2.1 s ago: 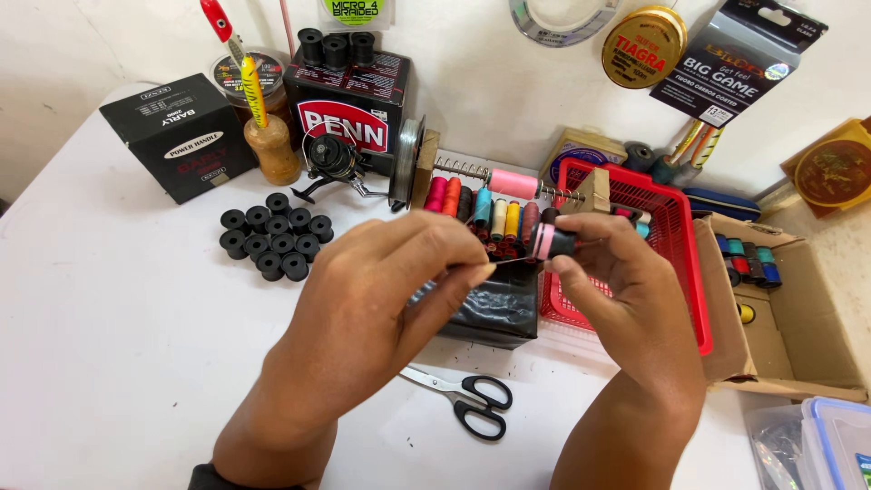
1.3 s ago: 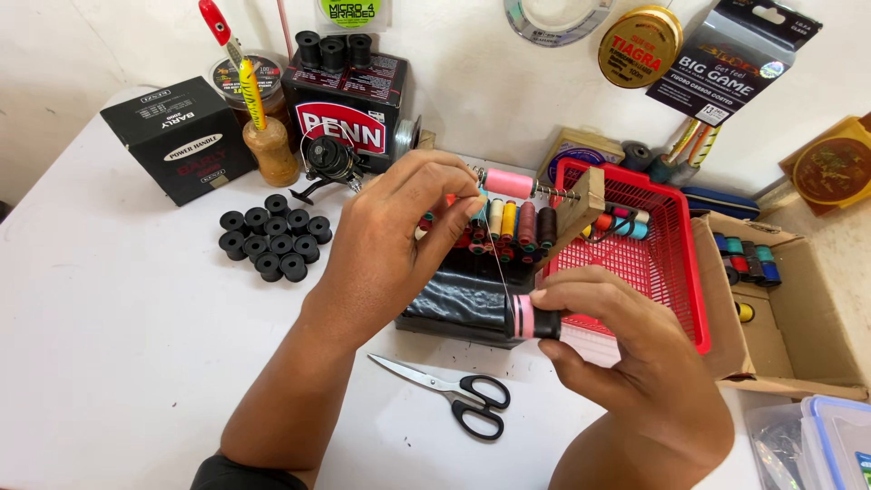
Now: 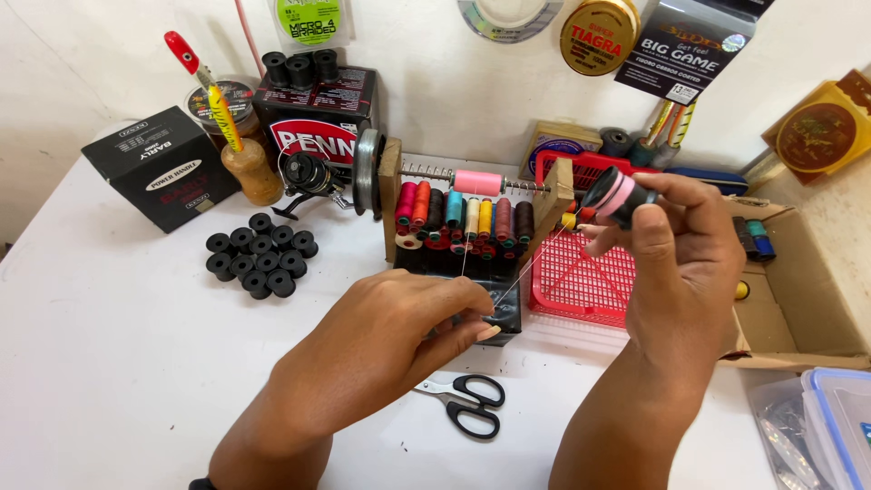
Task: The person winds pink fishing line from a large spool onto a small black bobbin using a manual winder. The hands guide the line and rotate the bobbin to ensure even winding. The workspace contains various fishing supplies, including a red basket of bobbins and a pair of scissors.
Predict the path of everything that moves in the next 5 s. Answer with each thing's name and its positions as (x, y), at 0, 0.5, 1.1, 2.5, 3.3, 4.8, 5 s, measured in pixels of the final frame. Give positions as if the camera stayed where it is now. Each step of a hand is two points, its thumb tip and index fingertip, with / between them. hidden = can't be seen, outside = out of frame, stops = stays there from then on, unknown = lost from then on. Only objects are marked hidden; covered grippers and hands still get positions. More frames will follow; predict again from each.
small black bobbin with pink line: (619, 199) (519, 240) (494, 284) (629, 248) (602, 204) (528, 295) (538, 268)
left hand: (491, 334)/(481, 319) (435, 270)/(427, 267) (427, 218)/(424, 219) (503, 280)/(495, 280) (482, 344)/(486, 323) (470, 243)/(469, 242) (479, 247)/(481, 246)
right hand: (651, 209)/(645, 184) (532, 250)/(526, 225) (506, 308)/(497, 270) (674, 276)/(657, 227) (633, 214)/(629, 187) (554, 322)/(551, 269) (563, 298)/(563, 246)

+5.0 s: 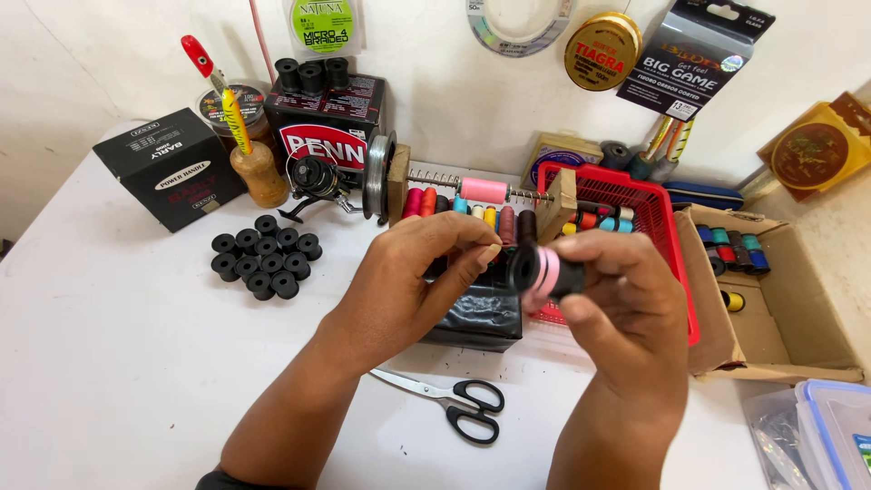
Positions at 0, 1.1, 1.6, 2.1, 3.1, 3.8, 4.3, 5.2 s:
small black bobbin with pink line: (546, 274) (480, 228) (480, 227) (472, 219) (481, 223) (506, 245) (552, 233) (527, 238)
left hand: (489, 252)/(491, 251) (465, 238)/(469, 230) (467, 236)/(472, 234) (458, 229)/(458, 229) (466, 236)/(466, 216) (489, 263)/(499, 228) (501, 267)/(505, 240) (476, 271)/(478, 270)

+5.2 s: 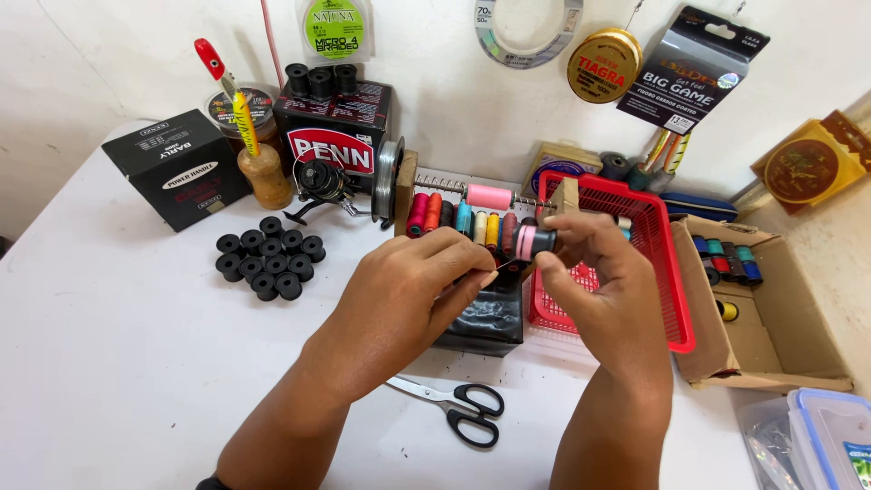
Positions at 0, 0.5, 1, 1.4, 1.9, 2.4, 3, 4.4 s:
small black bobbin with pink line: (533, 242) (514, 279) (569, 336) (698, 332) (671, 218) (588, 210) (507, 272) (620, 312)
left hand: (486, 273)/(488, 272) (474, 244)/(471, 241) (501, 269)/(507, 271) (503, 304)/(509, 249) (496, 342)/(500, 313) (485, 338)/(476, 332) (430, 216)/(427, 222) (502, 256)/(495, 266)
right hand: (545, 258)/(544, 227) (531, 290)/(522, 258) (606, 346)/(573, 298) (758, 367)/(712, 303) (706, 237)/(694, 213) (607, 218)/(608, 198) (519, 286)/(515, 258) (647, 355)/(654, 290)

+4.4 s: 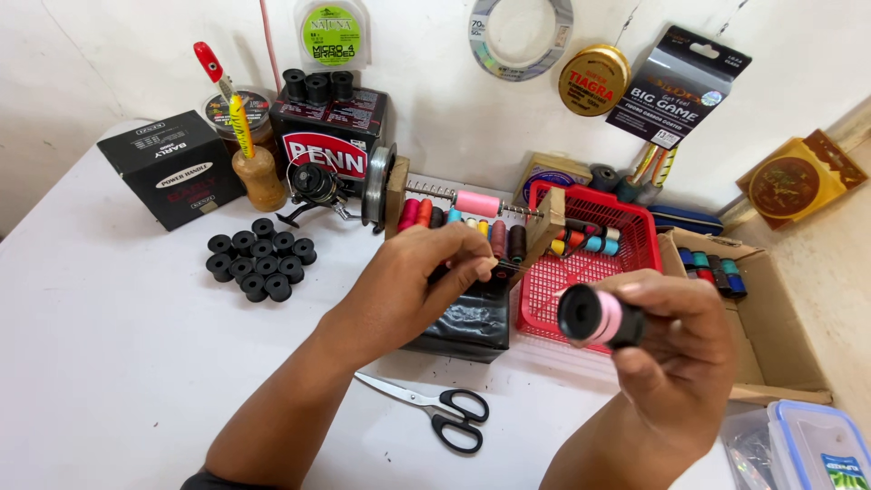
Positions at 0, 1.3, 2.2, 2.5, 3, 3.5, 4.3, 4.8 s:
small black bobbin with pink line: (600, 317) (541, 240) (509, 267) (509, 269) (504, 289) (498, 305) (538, 332) (601, 276)
left hand: (489, 260)/(482, 270) (503, 282)/(498, 277) (481, 235)/(476, 235) (475, 230)/(471, 233) (475, 244)/(468, 241) (475, 264)/(469, 261) (502, 292)/(507, 289) (500, 369)/(512, 322)
right hand: (624, 359)/(634, 297) (557, 244)/(552, 227) (524, 270)/(514, 254) (525, 275)/(514, 257) (519, 308)/(512, 275) (514, 323)/(513, 298) (558, 356)/(564, 318) (628, 297)/(634, 267)

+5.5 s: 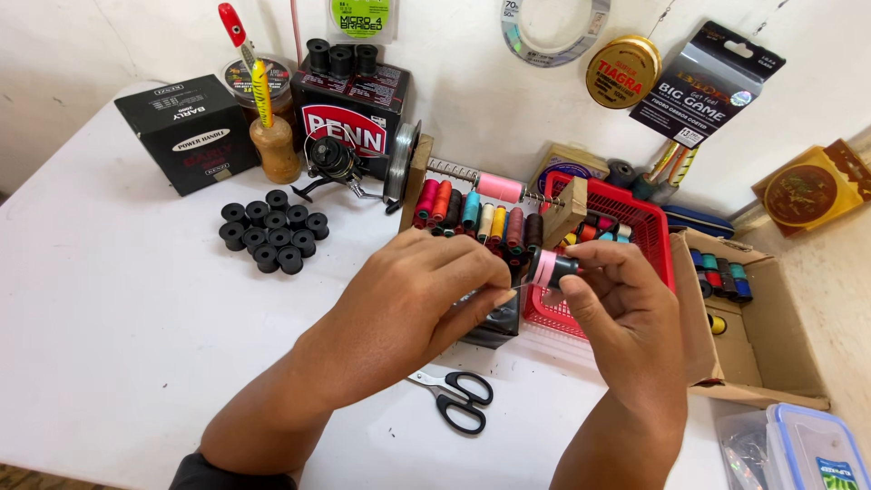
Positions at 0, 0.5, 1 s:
small black bobbin with pink line: (551, 269) (529, 299) (535, 316)
left hand: (508, 294)/(500, 291) (498, 256)/(495, 253) (514, 254)/(503, 253)
right hand: (566, 281)/(571, 258) (542, 317)/(542, 281) (549, 338)/(548, 299)

